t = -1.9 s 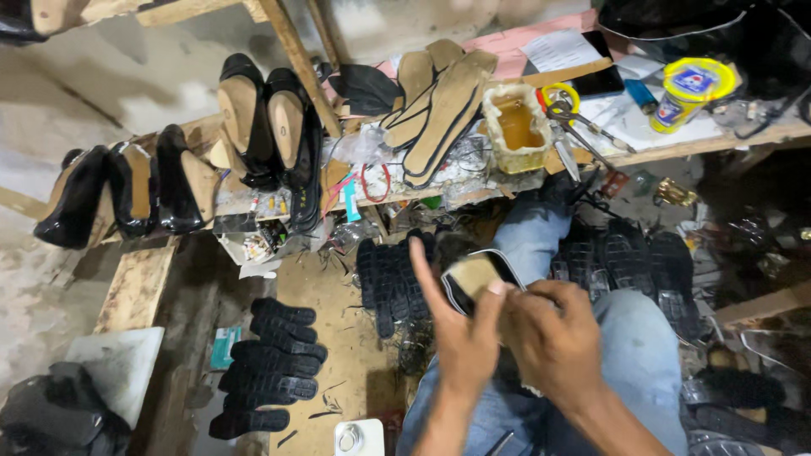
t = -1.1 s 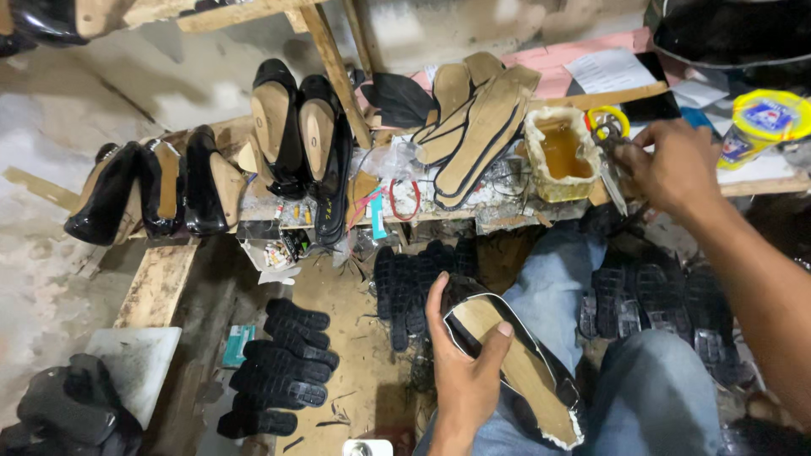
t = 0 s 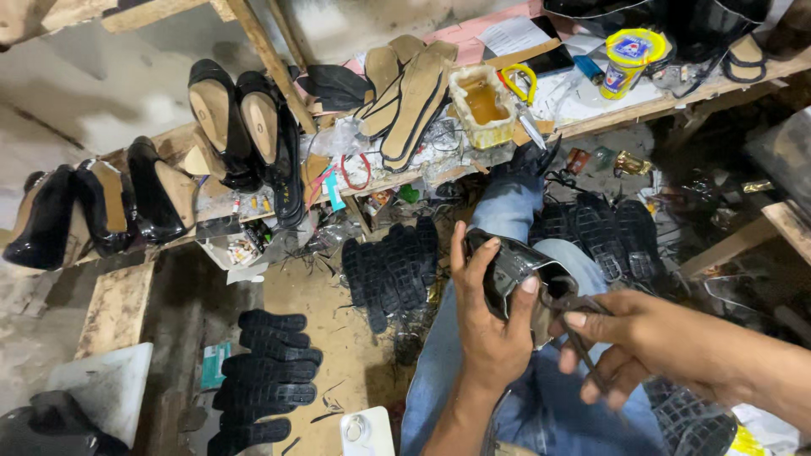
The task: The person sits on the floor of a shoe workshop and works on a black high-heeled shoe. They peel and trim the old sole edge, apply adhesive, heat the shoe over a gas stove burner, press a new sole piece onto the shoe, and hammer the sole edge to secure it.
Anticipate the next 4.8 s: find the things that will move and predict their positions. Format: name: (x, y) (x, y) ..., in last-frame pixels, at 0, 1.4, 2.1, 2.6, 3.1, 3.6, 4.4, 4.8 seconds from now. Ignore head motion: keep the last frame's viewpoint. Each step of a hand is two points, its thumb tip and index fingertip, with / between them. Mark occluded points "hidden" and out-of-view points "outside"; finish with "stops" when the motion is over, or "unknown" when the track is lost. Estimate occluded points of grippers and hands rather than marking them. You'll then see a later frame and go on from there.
black high-heeled shoe on a wooden last: (522, 289) (487, 296) (592, 312) outside outside outside (474, 287) (473, 284)
metal pincer pliers: (577, 339) (531, 93) (545, 97) stops
left hand: (531, 280)/(490, 240) (450, 255)/(402, 240) (593, 263)/(557, 205) (550, 240)/(559, 234) (567, 274)/(568, 263) (594, 279)/(592, 255) (460, 248)/(420, 220) (464, 254)/(413, 226)
right hand: (579, 318)/(578, 338) (522, 105)/(531, 71) (655, 363)/(597, 343) outside outside outside (512, 282)/(495, 303) (480, 302)/(483, 238)

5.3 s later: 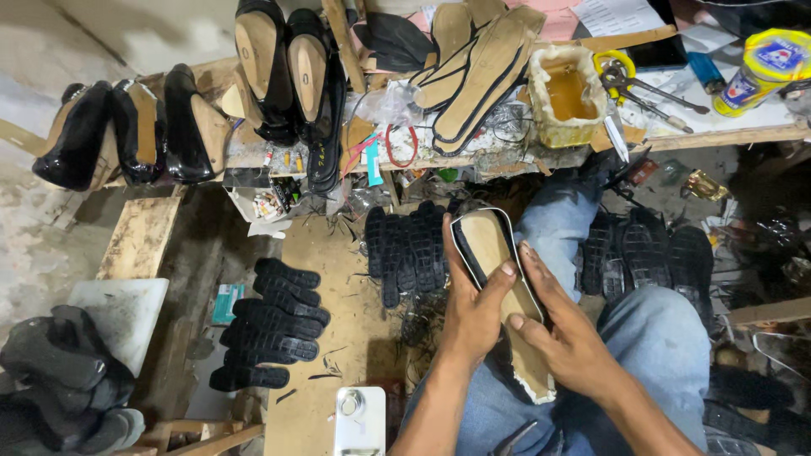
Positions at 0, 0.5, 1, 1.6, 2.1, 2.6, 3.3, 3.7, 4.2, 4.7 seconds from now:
black high-heeled shoe on a wooden last: (507, 299) (514, 301) (517, 308) (498, 298) (516, 326) (503, 315) (499, 309) (526, 297) (582, 341) (561, 334)
left hand: (511, 267)/(448, 219) (505, 268)/(460, 220) (500, 260)/(460, 216) (471, 264)/(434, 235) (480, 290)/(442, 260) (472, 284)/(439, 250) (486, 285)/(439, 244) (491, 279)/(442, 242) (554, 373)/(534, 264) (538, 370)/(549, 328)
right hand: (515, 324)/(527, 253) (514, 331)/(535, 256) (557, 257)/(544, 222) (532, 325)/(533, 277) (558, 328)/(530, 311) (543, 326)/(538, 302) (516, 307)/(523, 254) (523, 380)/(563, 290) (623, 412)/(585, 307) (565, 378)/(569, 314)

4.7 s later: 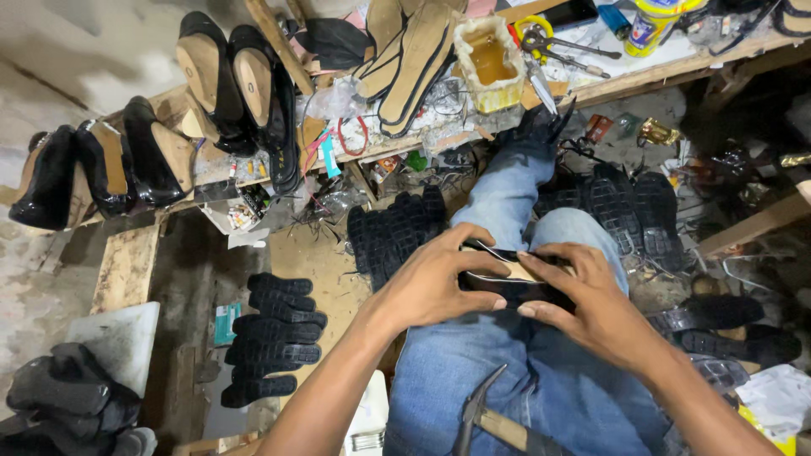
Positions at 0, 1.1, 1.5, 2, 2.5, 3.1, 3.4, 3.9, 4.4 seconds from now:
black high-heeled shoe on a wooden last: (514, 276) (520, 281) (531, 282) (505, 290) (517, 285) (512, 289) (518, 302) (517, 311) (512, 303)
left hand: (497, 310)/(502, 272) (491, 294)/(481, 228) (487, 298)/(461, 218) (471, 299)/(436, 234) (470, 290)/(405, 230) (478, 304)/(408, 248) (471, 320)/(409, 276) (474, 330)/(431, 296) (478, 327)/(429, 261)
right hand: (527, 316)/(521, 258) (502, 298)/(513, 286) (500, 300)/(540, 231) (487, 308)/(502, 273) (535, 321)/(558, 243) (535, 302)/(555, 237) (565, 275)/(550, 265) (547, 294)/(546, 278) (552, 288)/(547, 267)

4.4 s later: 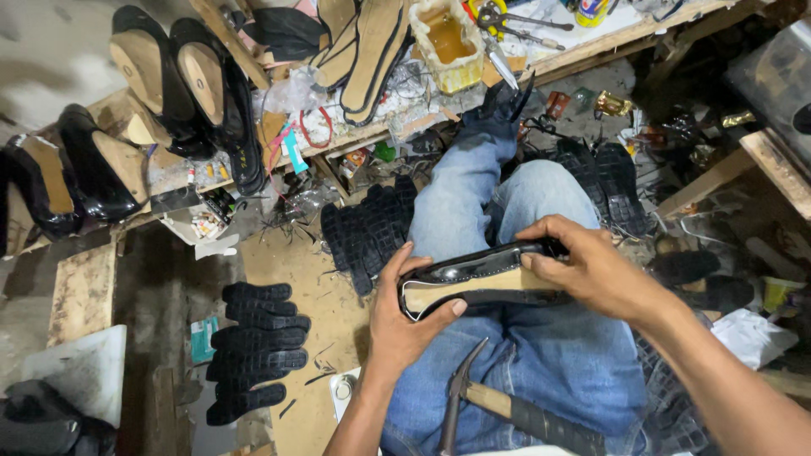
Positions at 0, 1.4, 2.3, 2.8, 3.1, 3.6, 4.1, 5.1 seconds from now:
black high-heeled shoe on a wooden last: (492, 279) (478, 262) (489, 256) (490, 229) (661, 218) outside outside (558, 257)
left hand: (461, 306)/(405, 246) (463, 286)/(417, 239) (415, 237)/(492, 213) (470, 232)/(465, 208) (495, 236)/(501, 215) (486, 239)/(491, 230) (486, 251)/(492, 238) (498, 255)/(452, 171)
right hand: (528, 259)/(521, 240) (513, 305)/(509, 220) (539, 267)/(503, 265) (499, 283)/(543, 207) (722, 216)/(632, 212) outside outside (582, 220)/(563, 254)

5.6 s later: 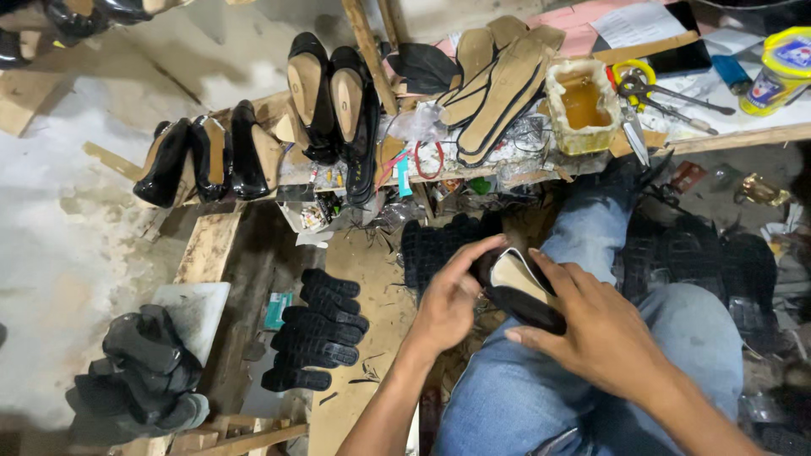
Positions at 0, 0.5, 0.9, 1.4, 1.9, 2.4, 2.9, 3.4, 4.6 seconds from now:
black high-heeled shoe on a wooden last: (530, 298) (532, 297) (539, 292) (532, 301) (541, 313) (531, 295) (524, 297) (519, 304) (531, 306)
left hand: (482, 279)/(499, 244) (469, 243)/(507, 244) (477, 226)/(510, 236) (489, 218)/(502, 229) (496, 213)/(510, 232) (476, 221)/(492, 234) (483, 269)/(491, 239) (486, 275)/(484, 249) (494, 289)/(492, 252)
right hand: (509, 335)/(533, 246) (512, 323)/(545, 262) (516, 317)/(563, 258) (509, 321)/(561, 269) (527, 298)/(532, 260) (517, 320)/(539, 259) (508, 324)/(540, 261) (502, 330)/(529, 263) (514, 336)/(541, 266)

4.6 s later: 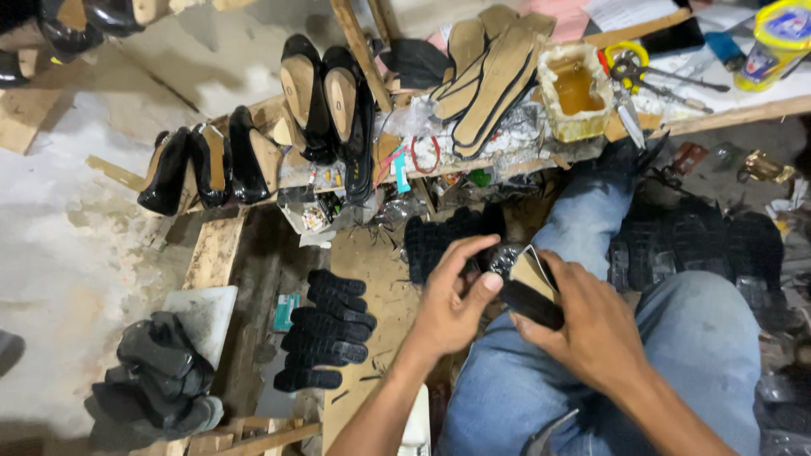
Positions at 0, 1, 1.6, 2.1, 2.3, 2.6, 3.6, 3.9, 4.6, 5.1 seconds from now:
black high-heeled shoe on a wooden last: (535, 291) (545, 278) (583, 401) (562, 417) (565, 415) (565, 417) (562, 423) (566, 423) (567, 429) (559, 432)
left hand: (497, 277)/(494, 241) (501, 218)/(526, 212) (599, 278)/(635, 320) (559, 275)/(587, 312) (559, 275)/(582, 300) (561, 275)/(578, 303) (560, 278)/(582, 305) (564, 283)/(586, 309) (566, 285)/(586, 309) (553, 275)/(573, 298)
right hand: (519, 322)/(543, 251) (521, 309)/(568, 242) (576, 412)/(620, 356) (637, 363)/(620, 321) (612, 351)/(579, 321) (607, 353)/(571, 324) (597, 371)/(566, 330) (609, 383)/(570, 327) (591, 373)/(572, 329) (575, 397)/(595, 332)

